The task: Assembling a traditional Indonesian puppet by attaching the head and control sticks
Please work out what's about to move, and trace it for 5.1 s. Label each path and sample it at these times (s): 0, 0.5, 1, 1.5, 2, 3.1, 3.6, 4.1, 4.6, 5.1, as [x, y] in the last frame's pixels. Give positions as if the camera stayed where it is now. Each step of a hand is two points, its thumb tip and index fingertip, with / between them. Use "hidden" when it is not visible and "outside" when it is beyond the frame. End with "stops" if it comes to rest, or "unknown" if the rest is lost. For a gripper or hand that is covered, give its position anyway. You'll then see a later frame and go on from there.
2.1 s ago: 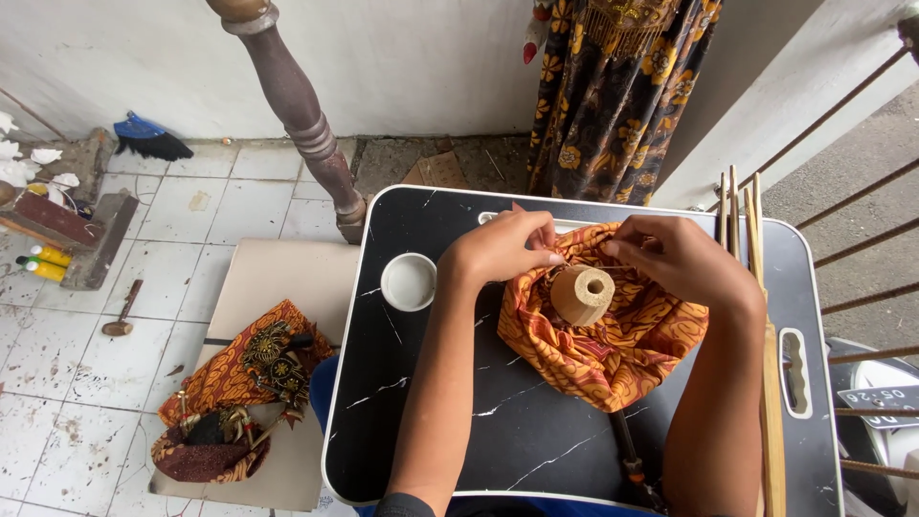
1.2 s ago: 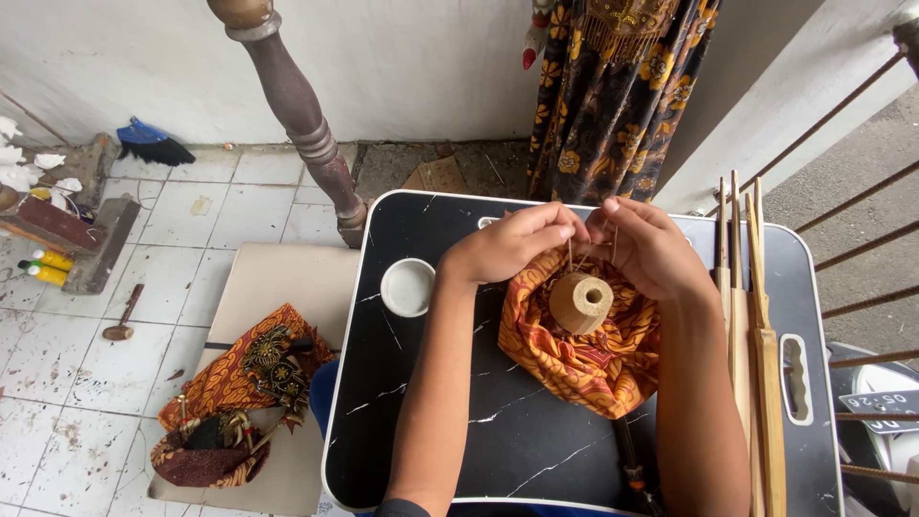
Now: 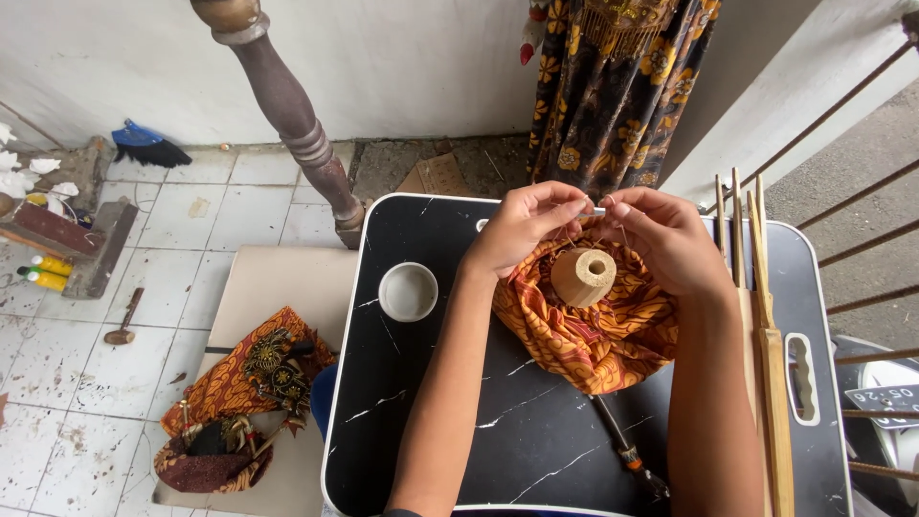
left hand: [581, 204]/[585, 199] [588, 211]/[601, 197] [595, 220]/[596, 205] [587, 217]/[580, 201] [591, 220]/[589, 208] [588, 218]/[579, 198] [587, 224]/[577, 206] [583, 219]/[575, 203] [585, 218]/[573, 202] [589, 232]/[576, 207]
right hand: [616, 208]/[603, 205] [610, 209]/[607, 192] [600, 208]/[605, 195] [592, 215]/[595, 207] [587, 212]/[590, 203] [597, 216]/[603, 201] [592, 214]/[596, 205] [574, 235]/[578, 212] [589, 225]/[584, 213] [602, 214]/[596, 207]

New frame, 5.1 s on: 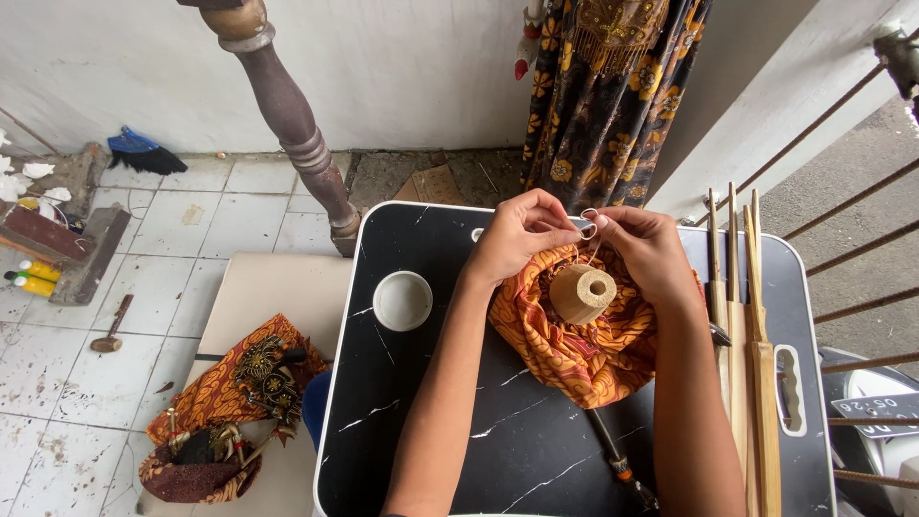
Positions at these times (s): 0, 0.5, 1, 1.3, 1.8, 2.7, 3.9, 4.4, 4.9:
puppet body with orange batik skirt: [580, 322] [581, 324] [583, 321] [581, 321] [581, 321] [580, 323] [592, 322] [599, 319] [611, 298]
left hand: [581, 240]/[569, 216] [583, 231]/[579, 216] [580, 225]/[572, 214] [582, 230]/[571, 218] [573, 233]/[568, 220] [578, 224]/[584, 220] [548, 266]/[546, 274] [549, 265]/[536, 278] [572, 261]/[574, 227]
right hand: [594, 222]/[588, 216] [587, 229]/[593, 217] [575, 232]/[578, 218] [587, 219]/[581, 222] [584, 246]/[582, 243] [591, 228]/[587, 224] [603, 263]/[607, 276] [621, 239]/[625, 253] [651, 214]/[645, 203]

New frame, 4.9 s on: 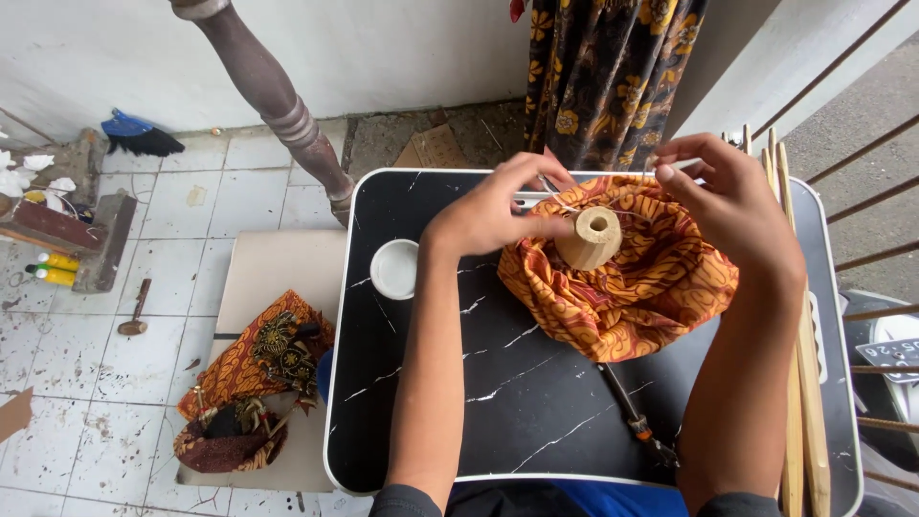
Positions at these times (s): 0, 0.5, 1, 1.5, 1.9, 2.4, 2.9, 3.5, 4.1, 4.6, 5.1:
puppet body with orange batik skirt: [615, 267] [618, 242] [590, 135] [601, 124] [557, 155] [534, 163] [555, 158] [551, 151] [529, 142] [589, 145] [604, 209]
left hand: [569, 230]/[572, 190] [565, 227]/[575, 181] [487, 147]/[485, 115] [560, 192]/[536, 138] [557, 143]/[551, 135] [491, 142]/[494, 141] [508, 149]/[514, 133] [526, 156]/[515, 124] [544, 153]/[517, 115] [552, 140]/[529, 71] [553, 208]/[513, 120]
right hand: [658, 170]/[652, 157] [705, 132]/[704, 127] [724, 134]/[737, 118] [572, 224]/[584, 127] [574, 236]/[542, 199] [645, 194]/[646, 151] [629, 184]/[653, 131] [641, 178]/[671, 161] [606, 190]/[687, 81] [621, 186]/[631, 146] [607, 220]/[614, 197]

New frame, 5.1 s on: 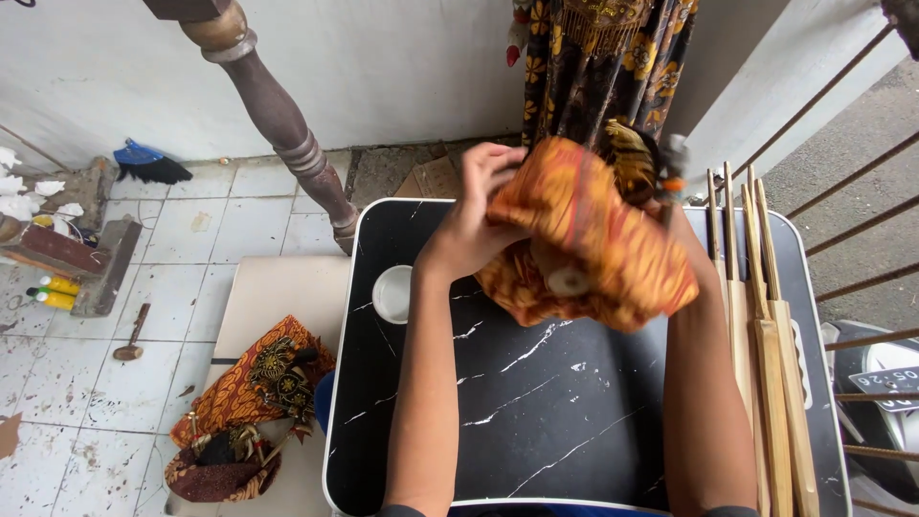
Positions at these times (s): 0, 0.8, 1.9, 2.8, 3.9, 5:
puppet body with orange batik skirt: [589, 237] [572, 274] [578, 263] [583, 281] stops
left hand: [542, 236]/[505, 157] [538, 265]/[564, 206] [556, 283]/[566, 222] [579, 268]/[570, 225] [565, 280]/[561, 231] [595, 263]/[587, 205]
right hand: [593, 247]/[599, 226] [609, 268]/[601, 252] [625, 286]/[590, 196] [632, 304]/[604, 210] [628, 292]/[616, 239] [636, 262]/[612, 204]

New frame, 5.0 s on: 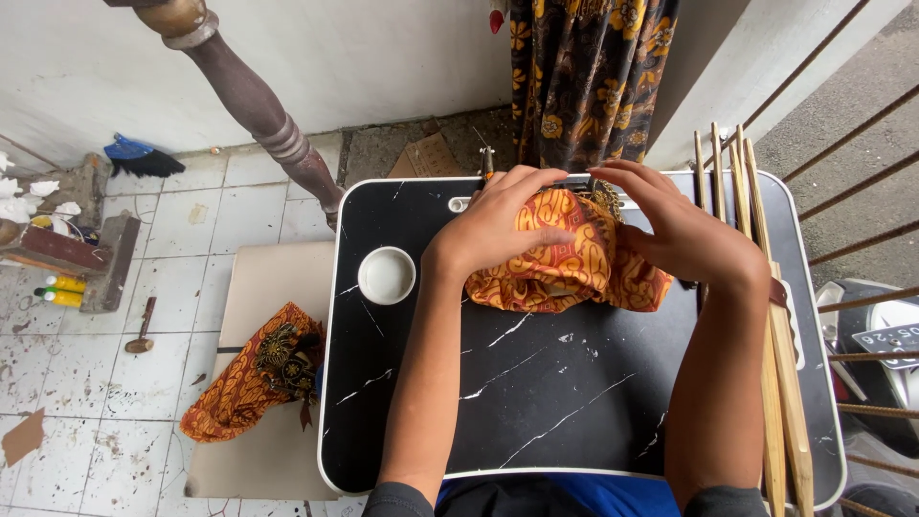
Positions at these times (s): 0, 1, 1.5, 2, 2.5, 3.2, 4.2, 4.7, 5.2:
left hand: [572, 236]/[566, 175] [562, 106]/[572, 114] [611, 29]/[626, 68] [791, 8]/[746, 32] outside unknown
right hand: [619, 233]/[592, 173] [635, 139]/[629, 110] [773, 78]/[771, 46] [888, 96]/[903, 45] outside unknown

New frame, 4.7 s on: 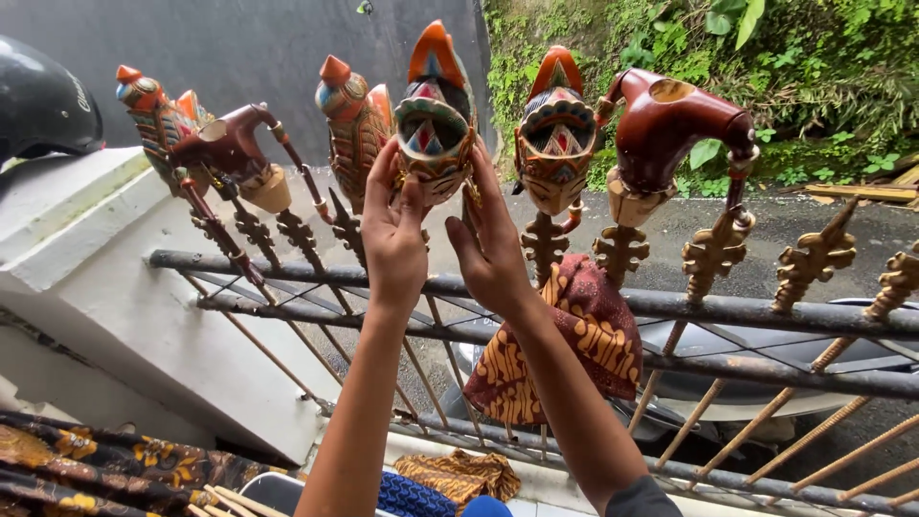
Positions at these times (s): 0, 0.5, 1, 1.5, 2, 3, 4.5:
painted puppet head with orange crest and green-rimmed crown: [434, 126] [280, 290] outside outside outside outside outside
left hand: [409, 179]/[392, 136] [334, 337]/[248, 265] outside outside outside outside outside
right hand: [449, 220]/[474, 150] [332, 352]/[348, 266] outside/[88, 505] outside outside outside outside

